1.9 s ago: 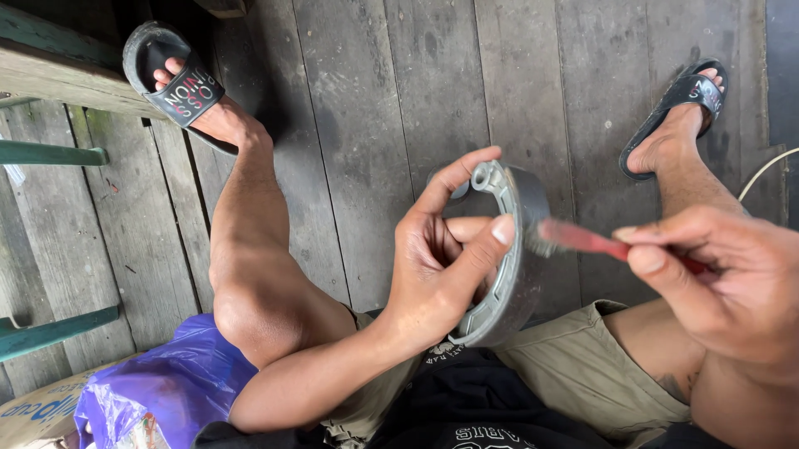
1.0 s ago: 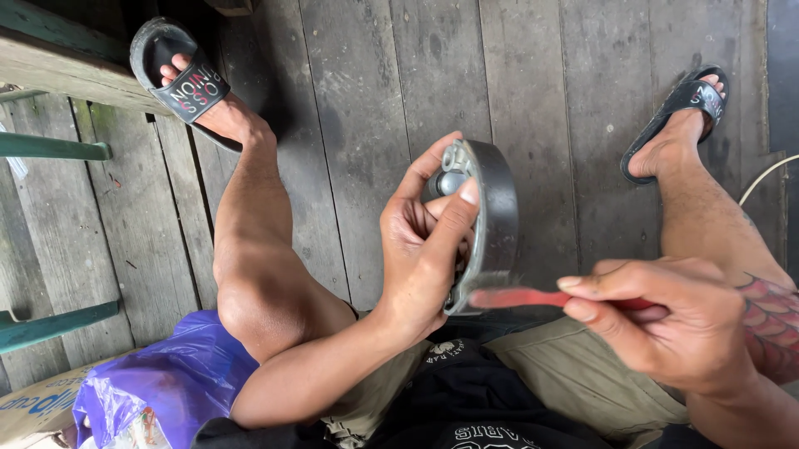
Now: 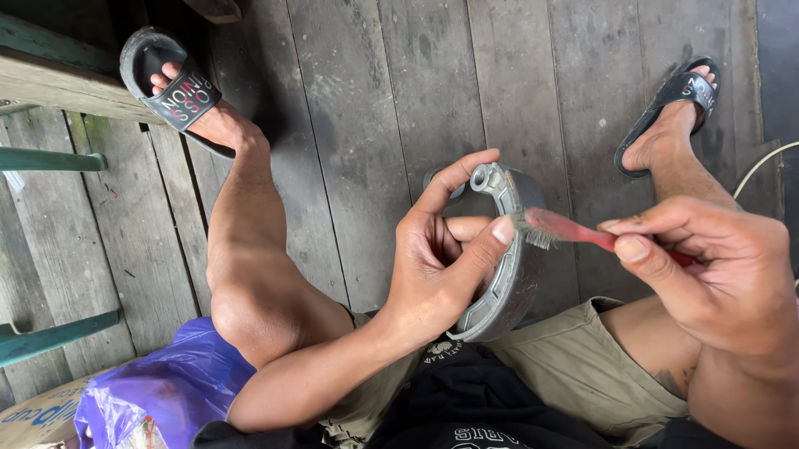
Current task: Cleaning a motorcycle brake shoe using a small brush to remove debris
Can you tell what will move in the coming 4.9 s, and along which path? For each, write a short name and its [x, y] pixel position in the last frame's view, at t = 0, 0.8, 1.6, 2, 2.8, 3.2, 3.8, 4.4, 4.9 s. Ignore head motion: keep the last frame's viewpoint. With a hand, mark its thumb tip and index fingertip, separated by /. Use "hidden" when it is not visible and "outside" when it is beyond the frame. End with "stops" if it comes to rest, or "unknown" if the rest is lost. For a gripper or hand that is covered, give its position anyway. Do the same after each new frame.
curved metal brake shoe: [518, 256] [504, 232] [541, 264] [545, 248] [524, 229] [518, 224] [520, 222] [515, 216] [526, 225]
small red-handled brush: [602, 238] [585, 261] [623, 219] [623, 226] [627, 226] [627, 229] [625, 230] [625, 233] [626, 226]
left hand: [506, 225]/[495, 153] [489, 204]/[476, 145] [542, 254]/[519, 162] [541, 259]/[510, 171] [517, 238]/[476, 157] [514, 235]/[469, 155] [513, 233]/[469, 154] [509, 228]/[464, 150] [518, 235]/[479, 157]
right hand: [621, 241]/[618, 231] [599, 264]/[606, 254] [641, 221]/[643, 210] [641, 231]/[649, 218] [650, 231]/[658, 224] [650, 235]/[654, 225] [641, 234]/[649, 228] [641, 233]/[653, 232] [639, 225]/[647, 222]

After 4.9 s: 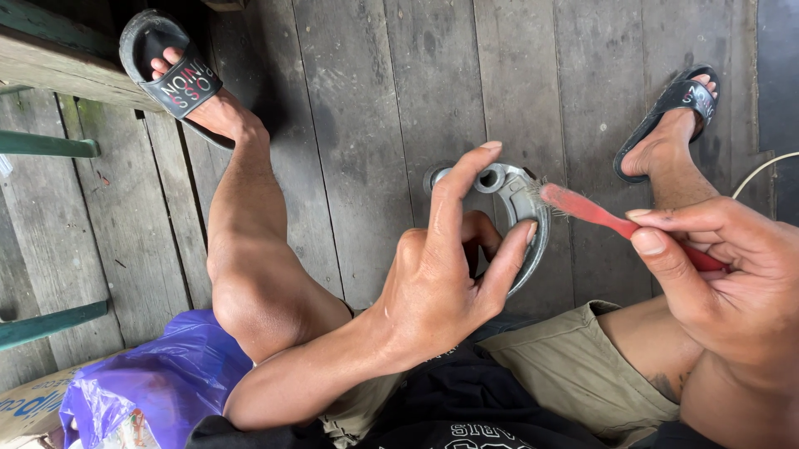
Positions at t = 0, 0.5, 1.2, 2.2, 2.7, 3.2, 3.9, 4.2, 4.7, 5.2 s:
curved metal brake shoe: [531, 222] [521, 211] [518, 209] [526, 216] [514, 208] [530, 215] [502, 205] [492, 199] [491, 198] [539, 236]
small red-handled brush: [627, 227] [631, 225] [628, 230] [627, 225] [621, 231] [636, 222] [605, 253] [580, 280] [577, 290] [640, 244]
left hand: [521, 232]/[486, 152] [513, 223]/[472, 142] [510, 223]/[468, 139] [518, 227]/[483, 152] [507, 217]/[465, 144] [521, 228]/[487, 146] [494, 184]/[443, 116] [483, 172]/[428, 109] [482, 167]/[428, 112] [528, 233]/[490, 155]
right hand: [640, 227]/[649, 224] [648, 230]/[660, 222] [643, 233]/[656, 233] [638, 226]/[648, 221] [632, 230]/[643, 226] [653, 225]/[667, 223] [617, 251]/[626, 245] [592, 284]/[594, 276] [587, 291]/[588, 279] [655, 250]/[661, 238]

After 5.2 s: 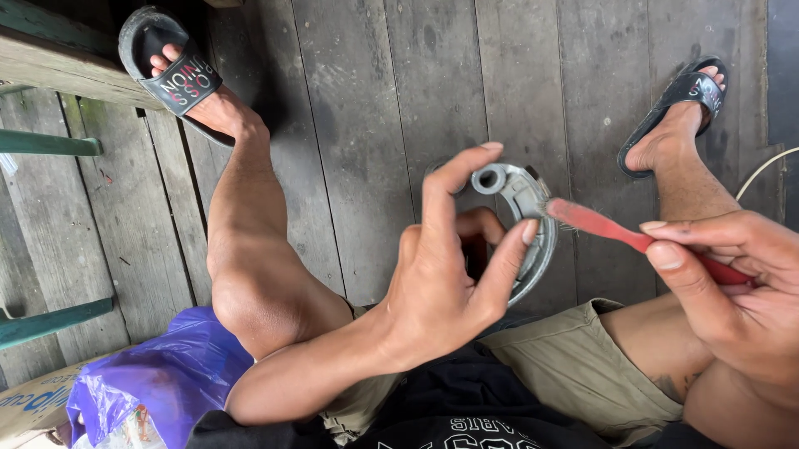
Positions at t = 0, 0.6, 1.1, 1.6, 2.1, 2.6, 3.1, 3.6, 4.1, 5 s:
curved metal brake shoe: [537, 234] [507, 210] [491, 191] [513, 212] [539, 246] [512, 217] [480, 189] [477, 189] [477, 191] [538, 257]
small red-handled brush: [643, 242] [615, 250] [569, 300] [616, 253] [634, 229] [624, 244] [579, 288] [593, 276] [576, 286] [650, 235]
left hand: [526, 232]/[487, 153] [483, 180]/[446, 122] [465, 161]/[416, 106] [492, 184]/[450, 127] [525, 228]/[502, 156] [489, 186]/[457, 127] [450, 155]/[403, 100] [447, 155]/[394, 104] [450, 159]/[394, 106] [524, 236]/[497, 160]
right hand: [658, 248]/[664, 235] [626, 250]/[633, 239] [583, 305]/[582, 287] [627, 252]/[634, 242] [651, 232]/[656, 220] [637, 243]/[642, 235] [590, 292]/[593, 278] [610, 278]/[612, 264] [588, 289]/[590, 276] [667, 240]/[673, 226]

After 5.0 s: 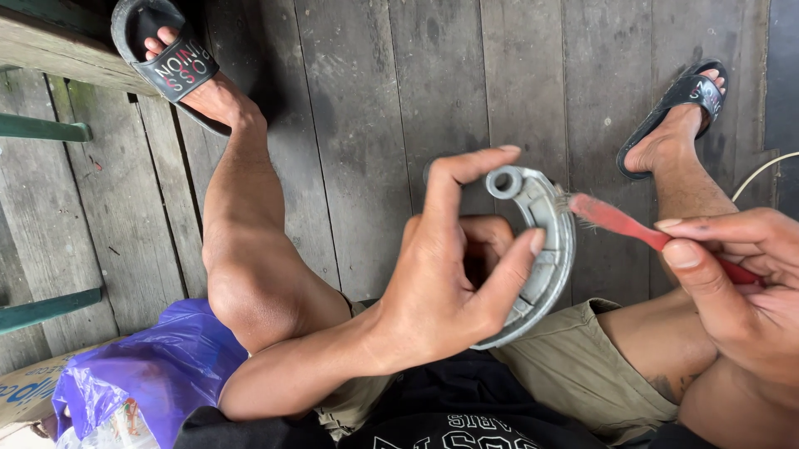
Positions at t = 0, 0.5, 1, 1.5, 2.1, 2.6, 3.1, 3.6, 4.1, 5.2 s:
curved metal brake shoe: [549, 259] [509, 220] [537, 256] [515, 225] [539, 260] [522, 235] [490, 204] [482, 196] [517, 239] [493, 212]
small red-handled brush: [655, 238] [648, 229] [644, 233] [619, 249] [647, 240] [627, 255] [588, 281] [519, 306] [654, 190] [526, 307]
left hand: [535, 237]/[510, 159] [487, 188]/[439, 118] [528, 233]/[505, 151] [495, 195]/[450, 122] [526, 239]/[511, 155] [506, 209]/[475, 134] [467, 170]/[426, 112] [451, 152]/[415, 100] [510, 185]/[510, 153] [457, 165]/[447, 150]
right hand: [673, 244]/[679, 230] [666, 235]/[678, 224] [664, 239]/[662, 226] [626, 248]/[632, 240] [668, 247]/[665, 232] [644, 262]/[647, 251] [601, 286]/[604, 276] [531, 313]/[524, 300] [686, 203]/[685, 199] [545, 309]/[554, 296]

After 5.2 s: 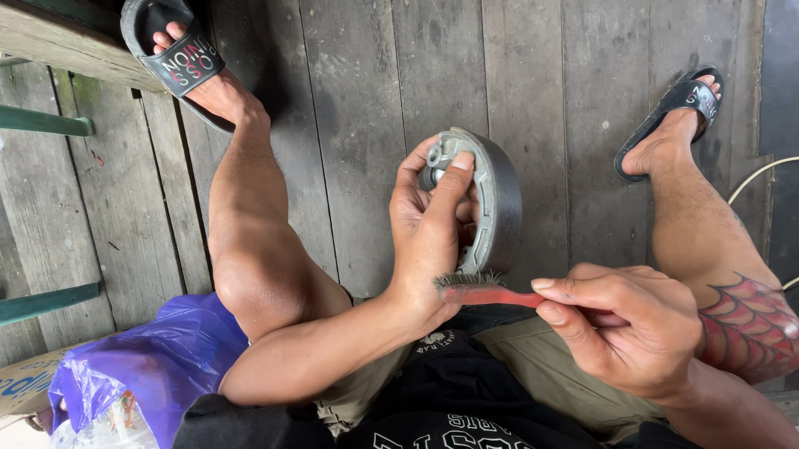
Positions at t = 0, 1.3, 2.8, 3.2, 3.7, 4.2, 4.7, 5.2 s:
curved metal brake shoe: [494, 206] [546, 225] [462, 185] [464, 190] [497, 220] [512, 209] [494, 211] [494, 206]
small red-handled brush: [527, 299] [678, 205] [643, 220] [632, 205] [601, 245] [593, 264] [560, 282] [568, 275]
left hand: [460, 158]/[450, 145] [529, 223]/[524, 111] [466, 145]/[469, 159] [482, 199]/[529, 180] [499, 175]/[521, 130] [502, 176]/[492, 110] [488, 169]/[453, 130] [487, 163]/[477, 142]
right hand: [545, 301]/[554, 289] [702, 210]/[700, 200] [665, 214]/[654, 220] [658, 204]/[646, 207] [618, 241]/[609, 244] [612, 266]/[605, 258] [570, 283]/[564, 280] [584, 276]/[576, 270]

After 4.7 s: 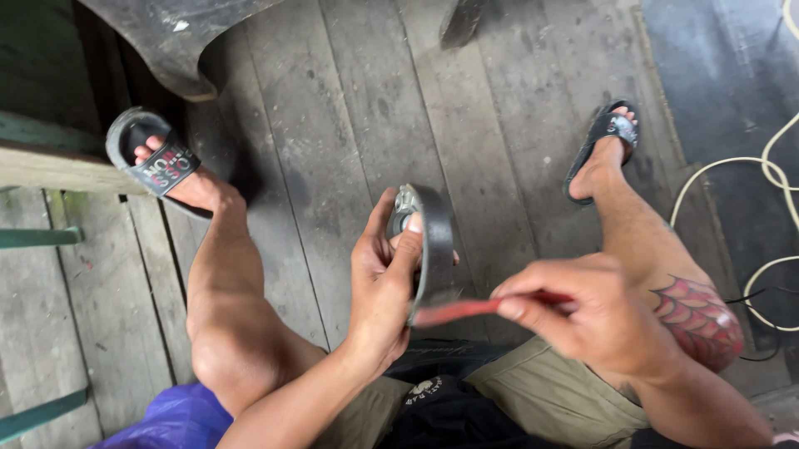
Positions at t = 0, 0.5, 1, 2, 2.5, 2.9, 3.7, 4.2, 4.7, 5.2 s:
curved metal brake shoe: [432, 253] [429, 249] [419, 252] [410, 252] [419, 251] [424, 247] [439, 209] [422, 199] stops
small red-handled brush: [493, 306] [497, 297] [486, 312] [494, 303] [497, 305] [481, 321] [529, 260] [538, 262] [533, 260] [527, 269]
left hand: [412, 219]/[389, 190] [411, 215]/[408, 197] [408, 212]/[408, 208] [403, 213]/[403, 229] [404, 211]/[407, 196] [409, 209]/[414, 199] [423, 224]/[402, 186] [403, 222]/[367, 178] [414, 227]/[359, 173] [430, 238]/[342, 180]
right hand: [500, 305]/[497, 303] [508, 297]/[505, 292] [493, 313]/[489, 305] [504, 305]/[500, 300] [509, 307]/[505, 299] [492, 323]/[492, 313] [539, 252]/[542, 251] [552, 257]/[551, 257] [540, 253]/[546, 251] [533, 263]/[533, 260]

